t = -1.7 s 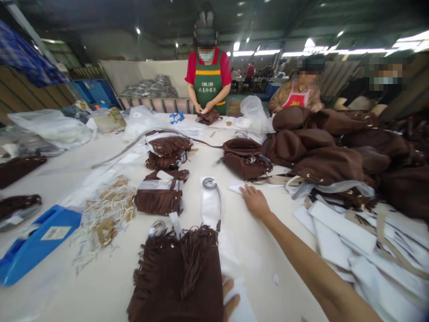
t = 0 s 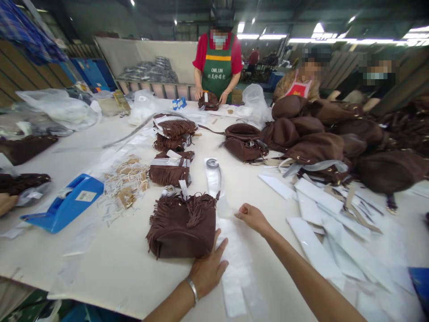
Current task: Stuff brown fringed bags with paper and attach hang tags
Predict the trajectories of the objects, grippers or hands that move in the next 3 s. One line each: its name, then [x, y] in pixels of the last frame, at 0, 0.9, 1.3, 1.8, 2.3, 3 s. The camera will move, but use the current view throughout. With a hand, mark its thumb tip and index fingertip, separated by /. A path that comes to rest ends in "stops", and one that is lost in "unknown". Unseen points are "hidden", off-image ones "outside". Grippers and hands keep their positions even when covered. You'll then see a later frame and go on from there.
brown fringed bag: [184, 228] [183, 227] [190, 231] [183, 215] [195, 208] [224, 211]
left hand: [224, 262]/[227, 241] [227, 211]/[228, 206] [221, 203]/[218, 197] [204, 177]/[202, 178] [204, 165]/[201, 166] [232, 182]/[231, 177]
right hand: [238, 214]/[240, 215] [252, 198]/[252, 185] [261, 178]/[249, 167] [224, 169]/[222, 172] [212, 160]/[212, 161] [233, 195]/[230, 180]

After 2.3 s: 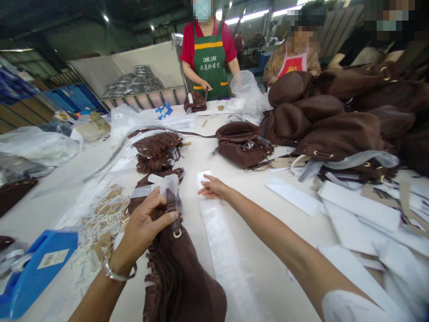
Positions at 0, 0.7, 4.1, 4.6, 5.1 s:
brown fringed bag: [180, 273] [222, 275] [216, 303] [218, 311] [220, 305]
left hand: [177, 213]/[174, 213] [221, 243]/[220, 230] outside [203, 310]/[209, 283] [202, 301]/[209, 272]
right hand: [201, 182]/[203, 181] [231, 248]/[225, 219] [299, 264]/[293, 266] [269, 306]/outside [227, 272]/[215, 268]

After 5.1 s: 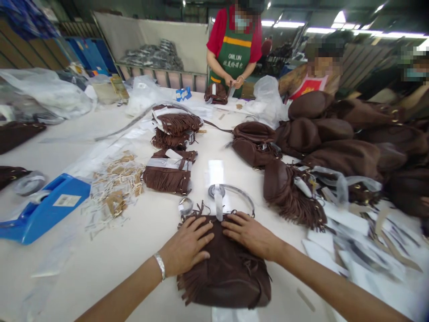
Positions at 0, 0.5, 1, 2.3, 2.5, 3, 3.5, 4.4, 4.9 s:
brown fringed bag: [223, 261] [223, 258] [219, 261] [225, 272] [224, 272] [222, 273] [219, 267] [219, 271] [219, 264]
left hand: [210, 255]/[217, 236] [211, 242]/[216, 229] [193, 293]/[193, 261] [210, 283]/[202, 271] [217, 304]/[214, 282] [217, 293]/[213, 285] [203, 281]/[214, 281] [202, 289]/[218, 289] [193, 290]/[194, 284]
right hand: [232, 239]/[222, 235] [232, 233]/[224, 225] [250, 305]/[235, 265] [257, 301]/[258, 279] [259, 286]/[258, 278] [245, 274]/[238, 255] [248, 312]/[230, 301] outside/[224, 304] [246, 311]/[227, 294]

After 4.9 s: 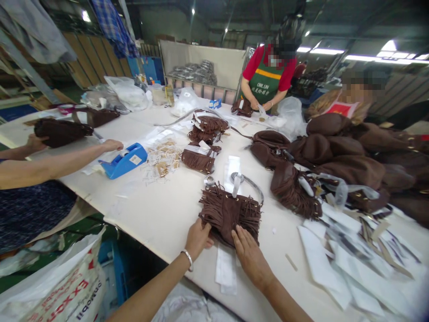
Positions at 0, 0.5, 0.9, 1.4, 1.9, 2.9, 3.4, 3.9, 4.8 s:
left hand: [211, 223]/[211, 224] [204, 225]/[207, 218] [198, 227]/[202, 222] [236, 231]/[236, 211] [231, 234]/[228, 211] [227, 232]/[231, 213] [238, 220]/[238, 203] [226, 220]/[222, 200] [216, 189]/[215, 189]
right hand: [244, 248]/[233, 233] [243, 249]/[233, 233] [244, 252]/[230, 235] [242, 251]/[230, 237] [247, 256]/[248, 238] [238, 210]/[243, 199] [239, 214]/[244, 200] [237, 222]/[244, 206] [238, 222]/[244, 207]

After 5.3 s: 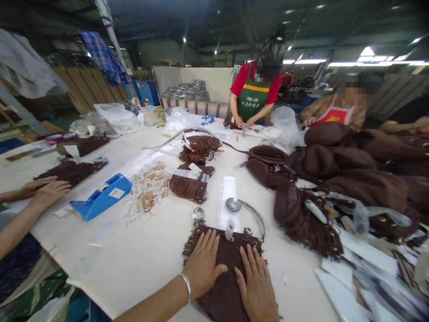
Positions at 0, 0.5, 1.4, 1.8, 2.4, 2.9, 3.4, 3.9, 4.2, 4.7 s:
brown fringed bag: [225, 270] [228, 260] [226, 248] [226, 244] [229, 231] [230, 225] [229, 226] [229, 222] [228, 225] [218, 218]
left hand: [227, 262]/[224, 236] [218, 259]/[222, 236] [222, 263]/[222, 238] [221, 260]/[222, 236] [227, 232]/[229, 228] [226, 231]/[230, 234] [227, 232]/[230, 234] [227, 223]/[226, 230] [226, 224]/[229, 232] [228, 226]/[227, 227]

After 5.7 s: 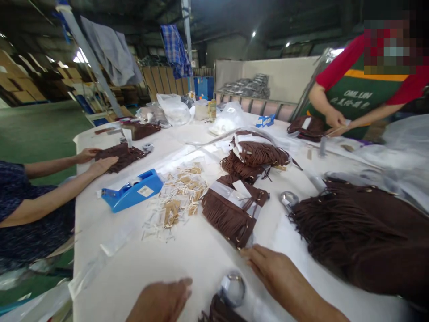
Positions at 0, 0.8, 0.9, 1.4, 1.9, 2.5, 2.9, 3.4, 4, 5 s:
brown fringed bag: [223, 312] outside outside [207, 296] [201, 303] stops
brown hang tag with string: hidden hidden hidden hidden [179, 202] [178, 204] [179, 221] [192, 247] [234, 241] [247, 224]
left hand: [186, 287]/[198, 275] [204, 302]/[210, 297] [213, 317]/[214, 318] [185, 278]/[183, 279] [190, 207]/[190, 206] [173, 200]/[172, 205] [170, 220]/[167, 224] [190, 259]/[194, 269] [188, 226]/[192, 225] [179, 223]/[183, 223]
right hand: [252, 256]/[242, 255] [232, 260]/[219, 258] [232, 259]/[220, 256] [226, 262]/[219, 263] [235, 243]/[228, 244] [200, 218]/[199, 205] [201, 208]/[201, 210] [183, 232]/[187, 245] [219, 226]/[221, 238] [240, 213]/[237, 215]

